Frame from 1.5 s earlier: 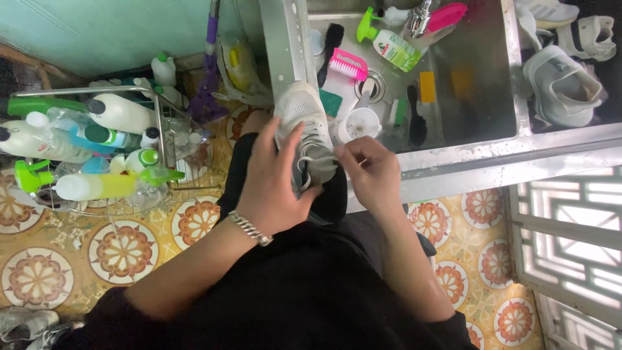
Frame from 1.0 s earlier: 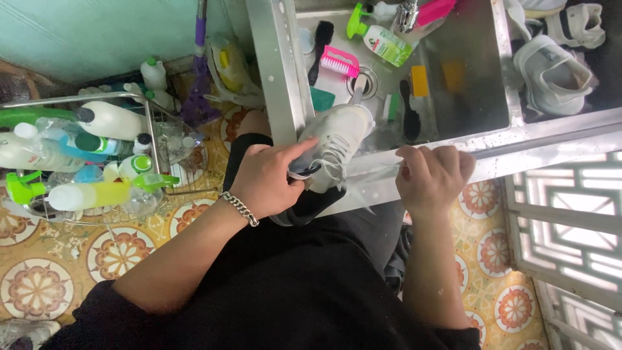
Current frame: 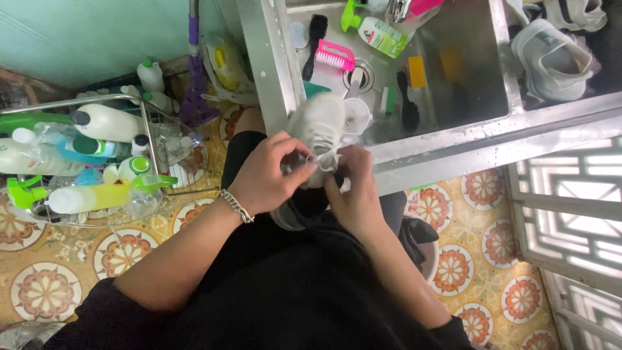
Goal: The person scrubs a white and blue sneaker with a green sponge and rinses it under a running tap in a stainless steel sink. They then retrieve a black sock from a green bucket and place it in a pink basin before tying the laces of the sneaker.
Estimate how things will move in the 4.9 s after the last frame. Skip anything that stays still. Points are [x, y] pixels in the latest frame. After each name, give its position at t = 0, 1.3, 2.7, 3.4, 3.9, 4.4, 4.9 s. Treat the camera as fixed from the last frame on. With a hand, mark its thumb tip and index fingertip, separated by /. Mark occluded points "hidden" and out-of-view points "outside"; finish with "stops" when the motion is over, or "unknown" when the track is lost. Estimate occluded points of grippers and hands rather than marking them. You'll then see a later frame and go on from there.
white and blue sneaker: [313, 156] [336, 158] [347, 150] [337, 126] [343, 137] [349, 138] [351, 148]
white shoelace: [322, 151] [312, 152] [333, 157] [323, 141] [327, 151] [340, 155] [350, 161]
left hand: [313, 167]/[309, 159] [268, 128]/[250, 130] [314, 209]/[320, 196] [329, 150]/[323, 163] [341, 164]/[335, 155] [345, 174]/[341, 176] [339, 184]/[349, 192]
right hand: [333, 174]/[343, 160] [359, 179]/[367, 167] [349, 171]/[348, 174] [336, 158]/[349, 143] [337, 169]/[341, 173] [354, 171]/[362, 169] [372, 163]/[364, 181]

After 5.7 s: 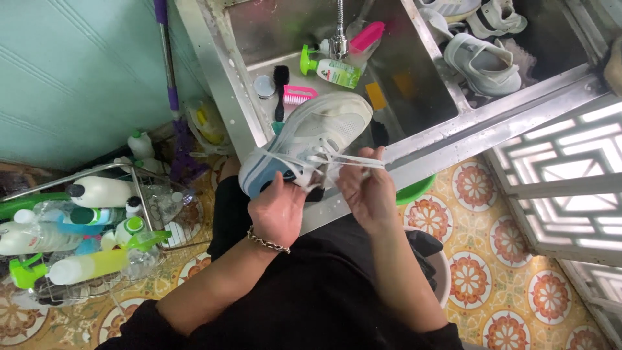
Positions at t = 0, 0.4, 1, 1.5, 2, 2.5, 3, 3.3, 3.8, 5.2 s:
white and blue sneaker: [304, 144] [295, 139] [290, 158] [297, 176] [297, 175] [298, 180] [293, 162] [326, 176] [317, 185] [316, 156]
white shoelace: [328, 158] [345, 162] [326, 165] [351, 178] [334, 179] [329, 188] [335, 189] [364, 166] hidden [370, 178]
left hand: [277, 169]/[298, 148] [262, 176]/[282, 158] [304, 176]/[308, 178] [312, 198]/[319, 193] [312, 200]/[317, 198] [305, 204]/[302, 208] [301, 189]/[297, 195] [319, 185]/[317, 186] [325, 193]/[326, 191] [322, 192]/[320, 183]
right hand: [380, 147]/[364, 157] [431, 157]/[403, 181] [331, 176]/[327, 162] [323, 174]/[325, 179] [313, 187]/[319, 186] [320, 203]/[328, 213] [369, 237]/[358, 236] [368, 209]/[380, 175] unknown

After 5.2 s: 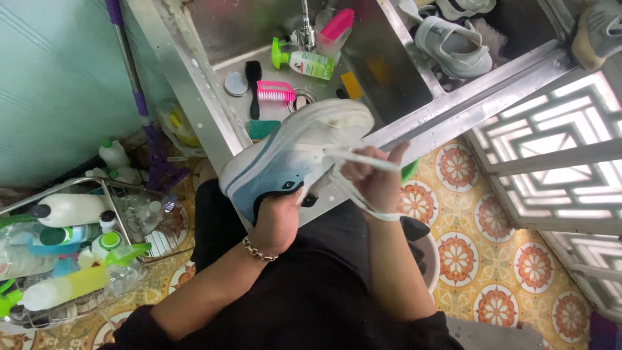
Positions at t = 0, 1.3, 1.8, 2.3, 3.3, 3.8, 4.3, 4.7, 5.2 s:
white and blue sneaker: [294, 156] [267, 165] [188, 150] [209, 142] [210, 124] [210, 124] [210, 124] [210, 124] [203, 153]
white shoelace: [350, 175] [313, 172] [556, 163] [510, 168] [396, 181] [346, 174] [366, 115] [301, 144] [301, 144]
left hand: [305, 192]/[302, 183] [291, 205]/[293, 191] [219, 178]/[232, 164] [201, 113]/[203, 107] [366, 213]/[355, 230] [326, 122]/[326, 146] [320, 172]/[308, 141] [186, 143]/[210, 103] [224, 168]/[208, 165]
right hand: [399, 146]/[375, 167] [306, 172]/[316, 167] outside [610, 219]/[612, 226] [454, 145]/[442, 143] [346, 190]/[345, 189] [379, 97]/[370, 114] [316, 111]/[319, 115] outside

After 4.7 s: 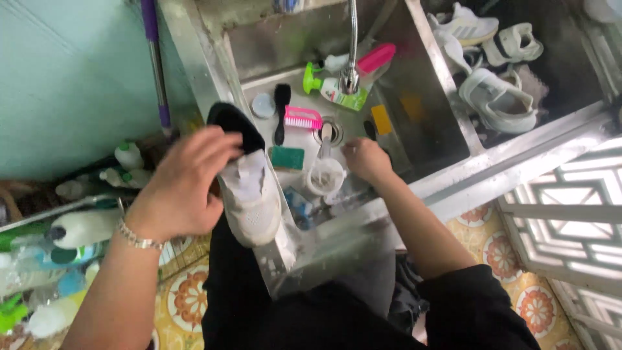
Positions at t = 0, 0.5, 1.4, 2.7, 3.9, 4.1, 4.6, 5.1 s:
white and blue sneaker: [247, 177] [227, 191] [258, 179] [311, 117] [359, 99] [360, 94] [354, 96] [390, 97]
green and white scrub brush: [357, 149] [357, 149] [351, 148] [393, 108] [401, 96] [398, 96] [388, 104] [430, 105]
left hand: [214, 189]/[243, 149] [246, 208]/[228, 197] [239, 202]/[245, 204] [324, 136]/[324, 129] [333, 78]/[327, 93] [325, 48]/[324, 52] [321, 15]/outside [319, 15]/outside
right hand: [344, 147]/[345, 149] outside [344, 154]/[356, 154] [386, 102]/[383, 112] [363, 90]/[380, 99] [363, 83]/[376, 100] [367, 90]/[369, 101] [398, 90]/[413, 108]

